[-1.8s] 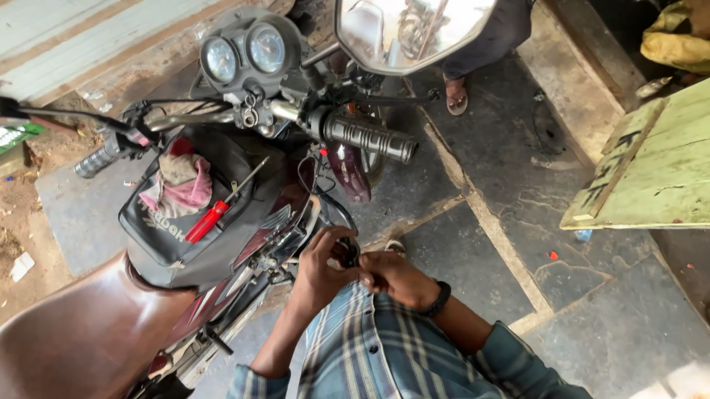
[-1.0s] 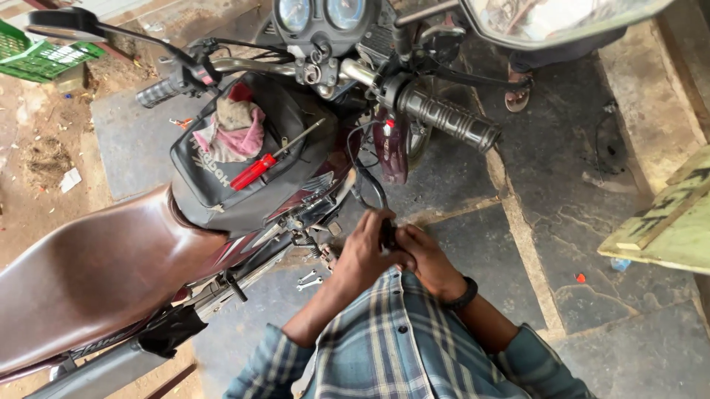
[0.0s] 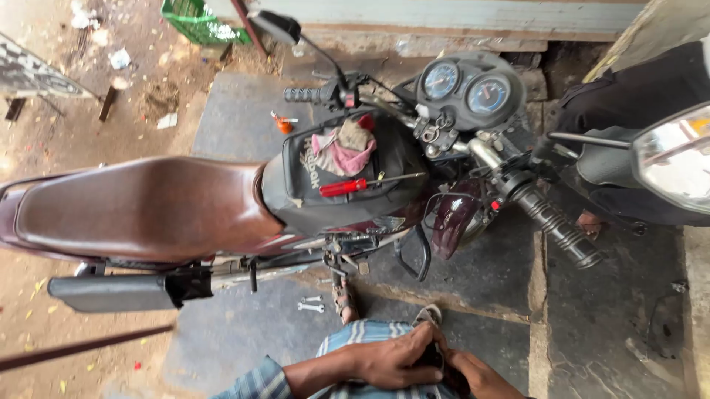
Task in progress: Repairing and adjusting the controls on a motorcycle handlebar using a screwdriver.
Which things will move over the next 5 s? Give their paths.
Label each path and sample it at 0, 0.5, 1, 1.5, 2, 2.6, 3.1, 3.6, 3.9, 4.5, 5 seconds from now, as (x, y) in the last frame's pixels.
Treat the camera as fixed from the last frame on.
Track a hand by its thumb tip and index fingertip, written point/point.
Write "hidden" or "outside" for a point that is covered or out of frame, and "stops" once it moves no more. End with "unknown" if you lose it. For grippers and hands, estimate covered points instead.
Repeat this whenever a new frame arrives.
red-handled screwdriver: (357, 185) (357, 185) (357, 185) (362, 185) (436, 234) (439, 254) (440, 250) (433, 250) (435, 254) (430, 257) (424, 293)
small black handlebar switch part: (433, 355) (363, 301) (292, 255) (290, 219) (330, 227) (351, 236) (351, 237) (350, 238) (347, 244) (341, 238) (341, 241)
left hand: (438, 378)/(442, 349) (373, 310)/(369, 292) (293, 263)/(288, 247) (275, 214)/(293, 205) (320, 219)/(337, 217) (339, 229)/(354, 223) (341, 228)/(359, 225) (339, 229)/(356, 230) (338, 233)/(353, 234) (329, 228)/(342, 227) (333, 228)/(346, 236)
right hand: (447, 384)/(439, 353) (404, 283)/(408, 289) (319, 179)/(317, 166) (351, 205)/(351, 187) (480, 249)/(480, 238) (484, 271)/(486, 255) (486, 261)/(483, 248) (481, 265)/(481, 247) (485, 269)/(485, 251) (474, 277)/(479, 262) (469, 304)/(444, 299)

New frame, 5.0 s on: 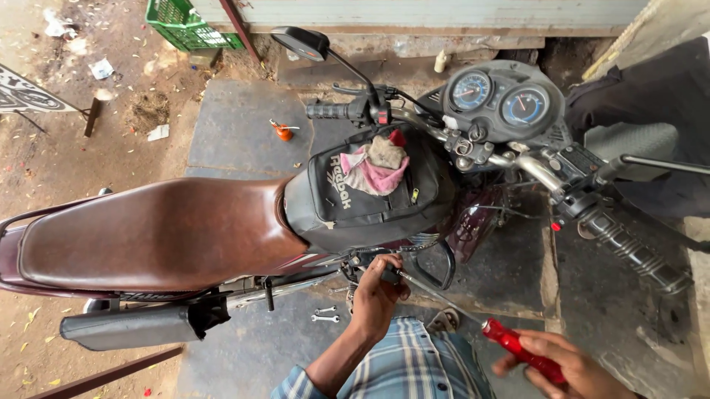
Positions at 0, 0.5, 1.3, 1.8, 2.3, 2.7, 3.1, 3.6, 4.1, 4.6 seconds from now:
red-handled screwdriver: (495, 331) (484, 332) (477, 333) (483, 329) (475, 357) (475, 373) (444, 353) (439, 357) (438, 360) (431, 339)
small black handlebar switch part: (389, 275) (382, 276) (379, 277) (384, 277) (389, 279) (427, 296) (416, 294) stops
left hand: (379, 261)/(394, 269) (372, 264)/(386, 270) (366, 267)/(381, 269) (371, 268)/(388, 269) (398, 275)/(399, 280) (435, 300)/(431, 292) (424, 301)/(414, 276) (428, 302)/(412, 285) (426, 299)/(409, 281) (418, 294)/(404, 283)
right hand: (539, 337)/(507, 331) (515, 349)/(490, 332) (521, 347)/(511, 337) (509, 349)/(508, 335) (484, 366)/(471, 346) (439, 302)/(427, 299) (428, 297)/(426, 292) (429, 294)/(427, 291) (427, 291)/(425, 292) (425, 286)/(421, 289)

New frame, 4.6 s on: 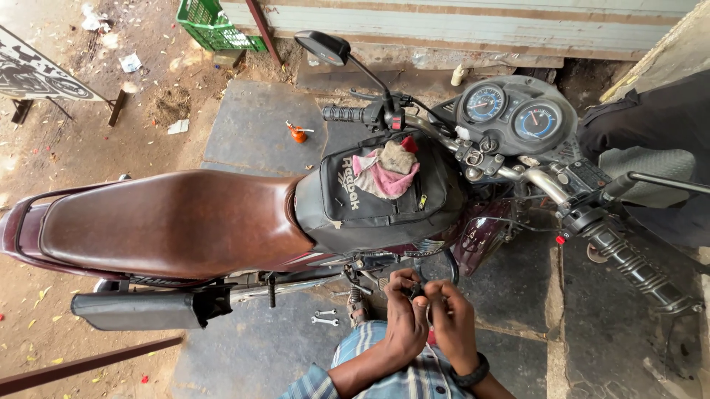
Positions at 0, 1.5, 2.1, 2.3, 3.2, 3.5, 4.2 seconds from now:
red-handled screwdriver: (432, 341) (431, 321) (430, 329) (431, 310) (431, 309) (430, 314) (429, 325)
small black handlebar switch part: (417, 292) (428, 277) (426, 277) (426, 277) stops
left hand: (423, 295)/(409, 283) (434, 283)/(426, 266) (431, 284)/(424, 268) (432, 285)/(425, 266) (431, 285)/(420, 274) (429, 287)/(421, 272) (428, 291)/(421, 274)
right hand: (430, 288)/(425, 291) (449, 270)/(439, 285) (445, 267)/(437, 278) (442, 270)/(436, 282) (442, 271)/(432, 274) (440, 271)/(433, 280) (442, 269)/(430, 283)

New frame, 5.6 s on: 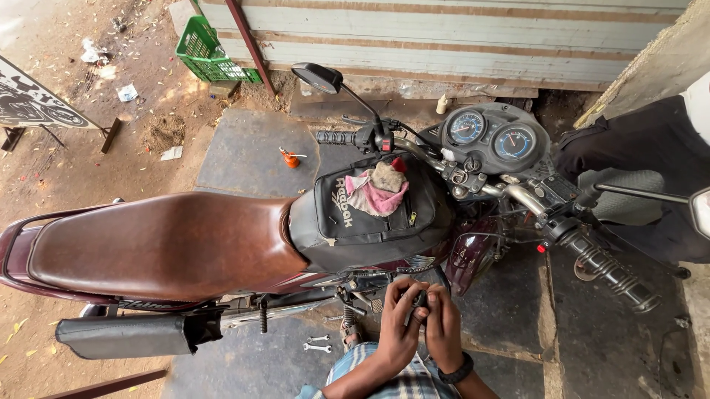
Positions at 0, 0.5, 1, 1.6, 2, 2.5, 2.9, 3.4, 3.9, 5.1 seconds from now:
red-handled screwdriver: (422, 357) (421, 356) (422, 326) (423, 364) (425, 363) (422, 342) (420, 327) (422, 334) (418, 329) (415, 333)
left hand: (427, 307)/(424, 286) (424, 305)/(420, 283) (424, 307)/(418, 283) (427, 318)/(417, 288) (424, 313)/(413, 285) (422, 312)/(414, 284) (420, 310)/(411, 282) (413, 309)/(417, 282) (414, 306)/(414, 281) (410, 306)/(408, 282)
right hand: (433, 294)/(422, 296) (433, 290)/(425, 289) (437, 290)/(425, 293) (430, 289)/(421, 298) (429, 295)/(422, 303) (432, 290)/(421, 304) (427, 292)/(416, 295) (427, 290)/(416, 302) (423, 289)/(419, 300) (418, 290)/(415, 302)

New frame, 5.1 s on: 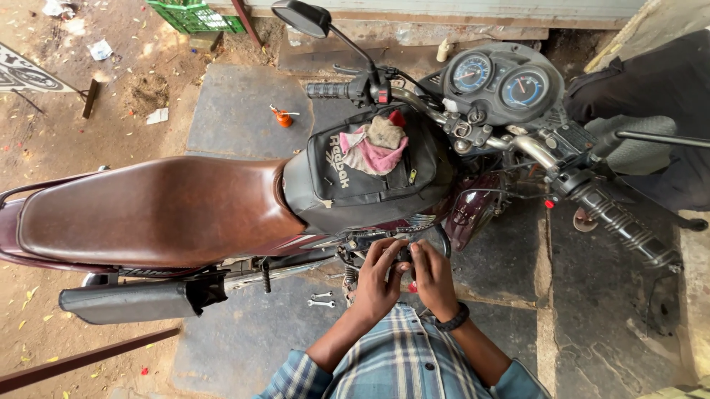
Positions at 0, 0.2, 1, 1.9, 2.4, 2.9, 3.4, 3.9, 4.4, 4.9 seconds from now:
red-handled screwdriver: (413, 288) (411, 288) (411, 282) (406, 272) (406, 289) (417, 309) (423, 299) (420, 296) (416, 292) (412, 288)
small black handlebar switch part: (404, 255) (404, 255) (403, 263) (399, 251) (397, 264) (393, 251) (399, 263) (402, 264) (406, 272) (401, 248)
left hand: (407, 263)/(405, 239) (407, 261)/(406, 238) (398, 255)/(406, 250) (403, 256)/(401, 235) (395, 248)/(399, 251) (395, 260)/(388, 246) (403, 268)/(390, 225) (406, 282)/(405, 244) (399, 279)/(394, 243) (395, 234)/(395, 226)
right hand: (415, 246)/(413, 258) (420, 249)/(411, 252) (412, 249)/(413, 260) (420, 246)/(410, 246) (409, 251)/(407, 259) (406, 260)/(405, 269) (414, 252)/(414, 259) (409, 254)/(411, 264) (421, 255)/(420, 263) (413, 259)/(414, 267)

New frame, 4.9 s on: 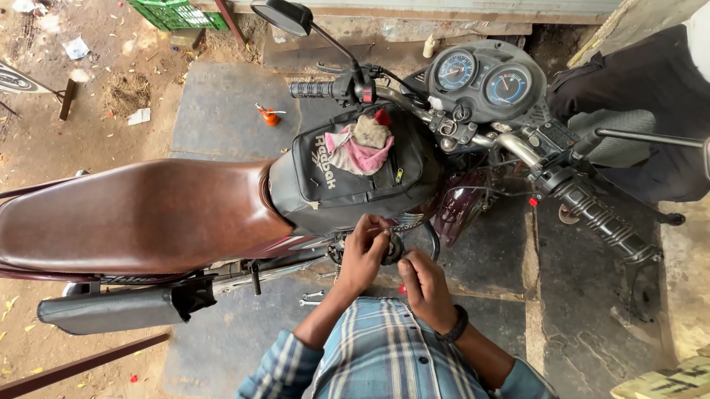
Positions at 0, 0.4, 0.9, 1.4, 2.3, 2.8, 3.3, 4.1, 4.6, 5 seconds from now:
red-handled screwdriver: (403, 290) (410, 291) (405, 287) (412, 288) (423, 290) (423, 298) (548, 316) (562, 320) (558, 314) (483, 257)
small black handlebar switch part: (392, 248) (396, 270) (387, 274) (399, 264) (312, 166) (302, 154) stops
left hand: (384, 236)/(385, 227) (396, 298)/(396, 241) (396, 245)/(396, 236) (382, 263)/(388, 261) (307, 168)/(303, 158) (427, 265)/(436, 251) (531, 161)/(532, 149) (554, 157)/(563, 147) (554, 191)/(548, 143) (496, 277)/(514, 265)
right hand: (403, 261)/(404, 269) (410, 255)/(410, 263) (406, 261)/(405, 271) (413, 254)/(413, 256) (446, 257)/(439, 266) (433, 265)/(422, 270) (584, 284)/(570, 297) (579, 279)/(570, 293) (574, 274)/(564, 286) (684, 294)/(605, 278)

